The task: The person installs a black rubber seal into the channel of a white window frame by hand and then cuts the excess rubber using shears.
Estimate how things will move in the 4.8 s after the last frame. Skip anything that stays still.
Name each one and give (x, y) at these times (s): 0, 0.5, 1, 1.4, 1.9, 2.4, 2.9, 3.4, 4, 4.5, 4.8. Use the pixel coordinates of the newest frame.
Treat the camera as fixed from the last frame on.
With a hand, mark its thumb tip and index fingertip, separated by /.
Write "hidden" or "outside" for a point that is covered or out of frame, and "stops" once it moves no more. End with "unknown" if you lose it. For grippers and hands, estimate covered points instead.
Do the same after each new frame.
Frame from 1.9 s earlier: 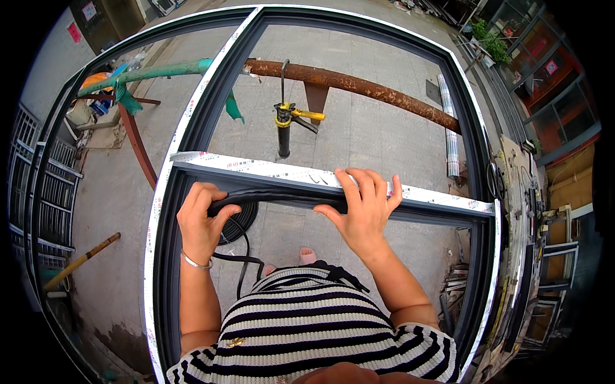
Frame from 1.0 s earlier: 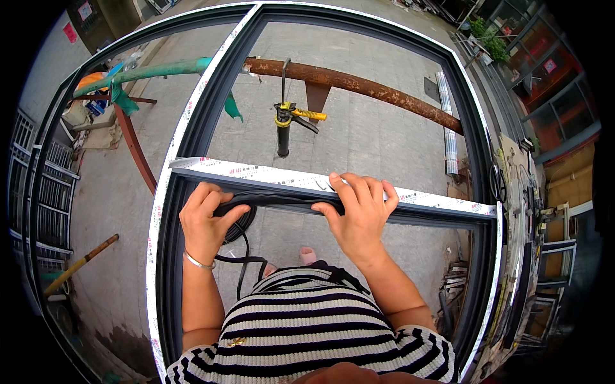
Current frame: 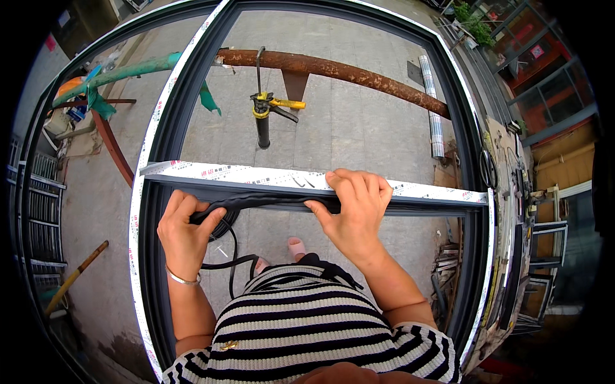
black rubber seal strip: (259, 200) (250, 201) (248, 195) (250, 195) (256, 193) (263, 190) (275, 194) (263, 191) (272, 194) (275, 194) (278, 195)
left hand: (220, 212)/(201, 210) (221, 211)/(201, 210) (224, 201)/(205, 198) (228, 199)/(203, 190) (233, 198)/(212, 171) (233, 195)/(221, 161) (228, 194)/(217, 163) (231, 193)/(218, 162) (241, 196)/(218, 163) (258, 199)/(238, 159) (270, 199)/(253, 162)
right hand: (310, 206)/(328, 177) (295, 206)/(323, 175) (291, 206)/(316, 176) (292, 203)/(312, 175) (289, 202)/(308, 173) (293, 202)/(307, 170) (320, 202)/(338, 174) (302, 196)/(318, 172) (318, 204)/(325, 171) (298, 203)/(320, 171) (294, 199)/(319, 171)

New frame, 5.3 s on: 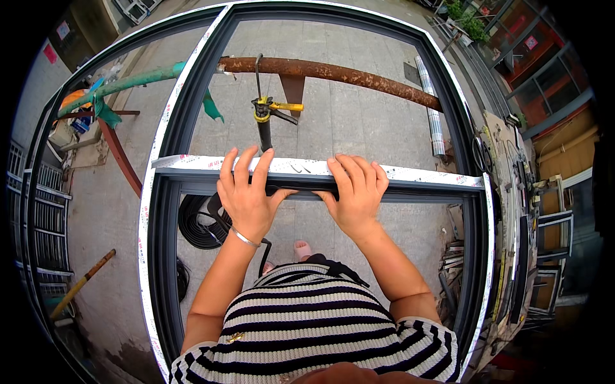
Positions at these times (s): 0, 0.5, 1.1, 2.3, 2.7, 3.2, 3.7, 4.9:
black rubber seal strip: (300, 186) (275, 186) (284, 188) (332, 187) (320, 188) (303, 188) (293, 188) (283, 184)
left hand: (285, 192)/(269, 154) (257, 195)/(236, 191) (263, 200)/(256, 187) (304, 193)/(289, 157) (305, 192)/(294, 154) (291, 188)/(282, 161) (288, 196)/(281, 157) (266, 194)/(256, 185)
right hand: (318, 191)/(331, 163) (326, 191)/(333, 182) (334, 189)/(331, 190) (353, 195)/(384, 165) (337, 199)/(359, 162) (313, 198)/(337, 162) (304, 198)/(317, 159) (308, 190)/(320, 186)

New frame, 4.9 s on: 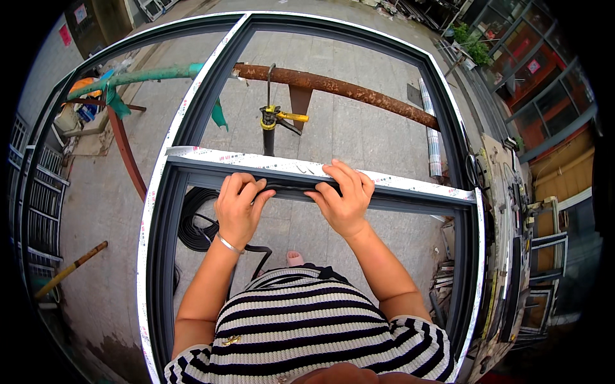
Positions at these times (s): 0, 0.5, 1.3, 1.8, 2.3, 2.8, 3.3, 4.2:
black rubber seal strip: (286, 185) (286, 188) (293, 186) (303, 185) (295, 181) (254, 196) (231, 181) (232, 180)
left hand: (269, 194)/(261, 184) (271, 195)/(261, 188) (286, 192)/(277, 159) (280, 191)/(277, 158) (282, 186)/(276, 153) (248, 221)/(243, 217) (209, 201)/(199, 191) (214, 188)/(202, 184)
right hand: (309, 194)/(320, 190) (307, 195)/(318, 192) (307, 195)/(316, 167) (324, 195)/(333, 165) (314, 190)/(331, 161) (283, 192)/(287, 158) (280, 190)/(286, 159) unknown

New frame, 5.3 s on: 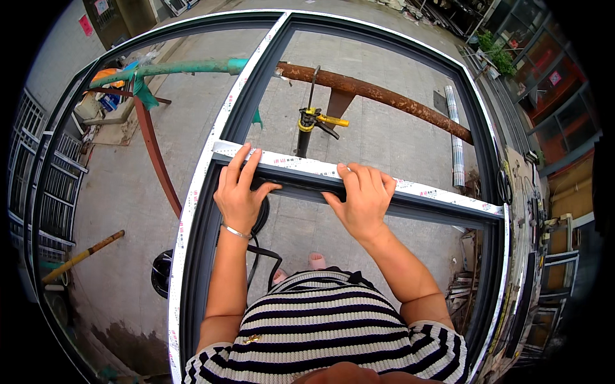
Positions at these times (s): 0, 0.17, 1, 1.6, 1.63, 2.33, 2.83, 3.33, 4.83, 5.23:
black rubber seal strip: (296, 181) (294, 180) (297, 181) (324, 189) (324, 189) (254, 190) (228, 193) (221, 180) (225, 177) (224, 171)
left hand: (275, 185)/(259, 152) (277, 187)/(263, 151) (281, 187)/(265, 154) (271, 183)/(264, 151) (270, 182)/(263, 151) (253, 224)/(232, 211) (236, 251)/(213, 233) (225, 223)/(209, 204) (230, 211)/(217, 193) (232, 212)/(217, 193)
right hand: (327, 196)/(341, 167) (320, 195)/(332, 163) (327, 194)/(330, 159) (365, 204)/(371, 168) (368, 203)/(373, 167) (289, 187)/(281, 149) (286, 188)/(279, 150) (237, 208)/(230, 199) (245, 169)/(256, 156) (271, 174)/(273, 147)

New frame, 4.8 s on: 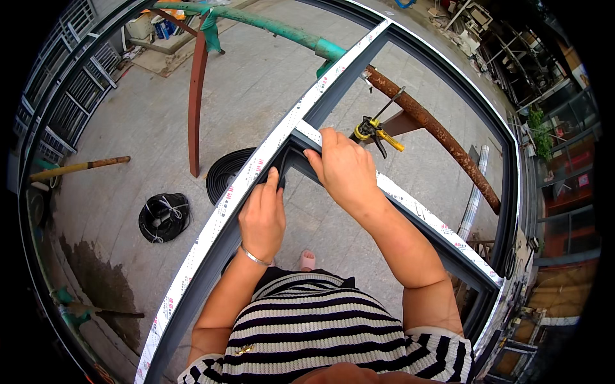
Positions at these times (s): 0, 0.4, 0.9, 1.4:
right hand: (310, 154)/(327, 147) (336, 171)/(348, 146) (334, 171)/(343, 142) (347, 178)/(354, 150)

